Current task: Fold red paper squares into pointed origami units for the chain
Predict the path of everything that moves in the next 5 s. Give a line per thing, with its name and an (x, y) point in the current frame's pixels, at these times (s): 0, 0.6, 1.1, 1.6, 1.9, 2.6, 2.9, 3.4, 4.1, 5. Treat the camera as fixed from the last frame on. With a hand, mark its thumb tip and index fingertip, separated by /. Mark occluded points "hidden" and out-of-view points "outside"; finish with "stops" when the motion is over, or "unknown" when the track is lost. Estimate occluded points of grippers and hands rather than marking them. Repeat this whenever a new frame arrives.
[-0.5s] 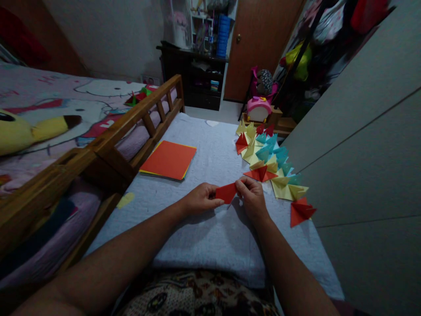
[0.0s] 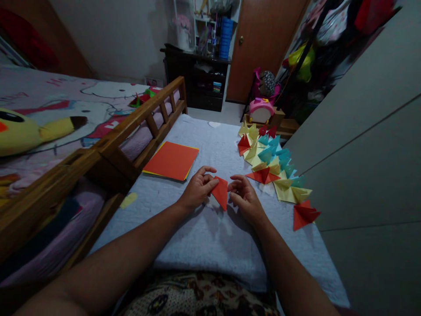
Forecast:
red folded origami paper: (221, 192) (220, 201) (219, 200) (220, 194) stops
left hand: (221, 180)/(216, 174) (221, 187)/(225, 191) (215, 196)/(216, 193) (215, 188)/(212, 190) (214, 188)/(215, 189) (211, 189)/(211, 191) (211, 189)/(213, 190) (218, 191)/(218, 193) (215, 189)/(219, 179) (213, 191)/(215, 193)
right hand: (230, 195)/(229, 182) (228, 195)/(222, 193) (226, 193)/(221, 193) (226, 189)/(225, 192) (225, 190)/(223, 190) (228, 198)/(221, 195) (231, 196)/(227, 195) (225, 195)/(226, 196) (226, 195)/(220, 188) (225, 191)/(222, 194)

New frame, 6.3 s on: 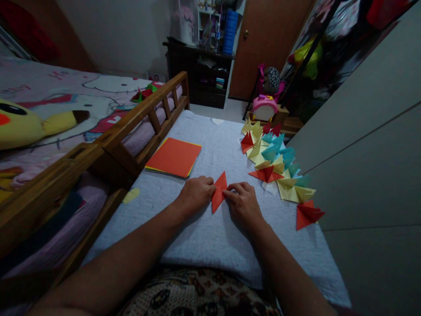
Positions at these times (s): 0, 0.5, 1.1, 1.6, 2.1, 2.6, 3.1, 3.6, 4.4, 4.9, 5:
red folded origami paper: (219, 192) (219, 191) (219, 190) (225, 186) (229, 187) (231, 184) (231, 185) (231, 186) (229, 184) (233, 185) (233, 186)
left hand: (212, 192)/(212, 194) (211, 189)/(213, 191) (213, 193)/(224, 182) (221, 189)/(226, 182) (226, 200)/(228, 174) (226, 193)/(229, 177) (225, 193)/(232, 186) (223, 193)/(231, 188) (227, 192)/(227, 191) (229, 197)/(230, 191) (229, 195)/(230, 190)
right hand: (227, 195)/(220, 194) (233, 195)/(227, 197) (228, 192)/(224, 187) (235, 187)/(235, 185) (236, 184)/(238, 182) (237, 184)/(239, 182) (238, 185)/(240, 182) (239, 186)/(241, 185) (234, 190)/(231, 189) (235, 186)/(233, 187) (235, 186)/(233, 187)

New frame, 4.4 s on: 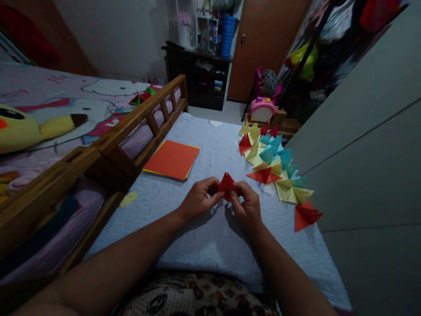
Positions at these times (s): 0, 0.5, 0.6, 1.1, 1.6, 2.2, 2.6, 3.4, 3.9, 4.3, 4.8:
left hand: (225, 194)/(225, 193) (227, 199)/(228, 193) (226, 197)/(228, 192) (227, 198)/(230, 188) (227, 195)/(231, 191) (227, 197)/(231, 193) (225, 193)/(229, 191) (227, 197)/(223, 195) (226, 192)/(220, 191) (227, 197)/(224, 178) (226, 190)/(225, 191)
right hand: (232, 192)/(229, 191) (233, 188)/(230, 190) (233, 188)/(230, 189) (232, 188)/(231, 189) (232, 188)/(231, 190) (232, 189)/(231, 190) (231, 189)/(230, 190) (226, 196)/(223, 195) (221, 201)/(223, 193) (228, 194)/(228, 189) (226, 190)/(227, 194)

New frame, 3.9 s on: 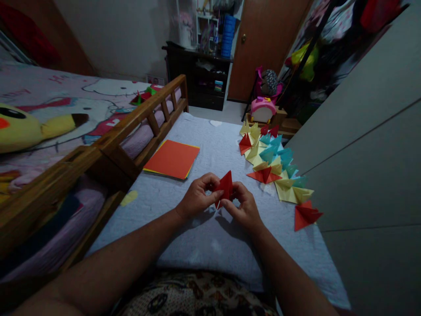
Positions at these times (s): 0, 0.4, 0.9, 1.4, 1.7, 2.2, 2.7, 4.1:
left hand: (226, 192)/(221, 191) (227, 196)/(224, 177) (227, 189)/(225, 190) (219, 184)/(221, 175) (215, 187)/(219, 179) (221, 197)/(223, 198) (220, 198)/(222, 201) (215, 196)/(225, 191)
right hand: (221, 200)/(223, 192) (228, 193)/(228, 188) (227, 189)/(227, 194) (229, 187)/(230, 193) (227, 189)/(228, 191) (227, 190)/(222, 192) (224, 195)/(217, 183) (231, 199)/(223, 191)

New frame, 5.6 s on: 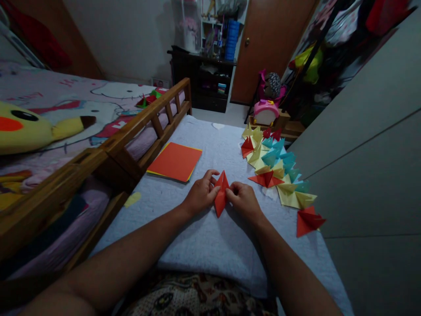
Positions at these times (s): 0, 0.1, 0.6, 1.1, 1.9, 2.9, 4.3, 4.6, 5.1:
left hand: (219, 188)/(221, 176) (219, 187)/(222, 178) (223, 199)/(226, 200) (223, 201)/(226, 200) (221, 201)/(225, 202) (215, 199)/(224, 192) (218, 187)/(220, 185) (218, 186)/(218, 188) (221, 198)/(220, 198)
right hand: (227, 190)/(229, 197) (228, 189)/(230, 197) (226, 191)/(220, 191) (226, 193)/(219, 187) (227, 185)/(221, 176) (227, 196)/(226, 194) (227, 185)/(228, 189) (228, 186)/(229, 186) (226, 187)/(223, 189)

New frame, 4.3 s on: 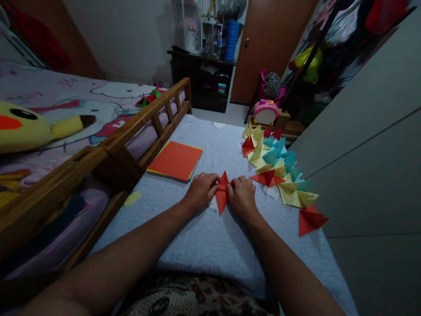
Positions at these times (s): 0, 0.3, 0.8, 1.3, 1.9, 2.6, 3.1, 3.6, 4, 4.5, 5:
red folded origami paper: (222, 192) (223, 192) (223, 193) (223, 191) (224, 192) (222, 189) (221, 185) (219, 192) (218, 193) (217, 186) (218, 186)
left hand: (218, 186)/(220, 184) (219, 185)/(219, 187) (222, 197)/(221, 197) (219, 197)/(221, 195) (218, 197)/(217, 199) (219, 191)/(221, 188) (221, 182)/(220, 178) (216, 188)/(219, 186) (210, 199)/(216, 197) (213, 190)/(209, 194) (211, 189)/(207, 194)
right hand: (228, 184)/(229, 188) (229, 185)/(230, 185) (227, 186)/(224, 188) (225, 186)/(228, 183) (231, 186)/(235, 181) (226, 189)/(228, 186) (233, 193)/(222, 180) (223, 196)/(217, 194) (223, 196)/(216, 194) (223, 188)/(221, 191) (223, 187)/(222, 190)

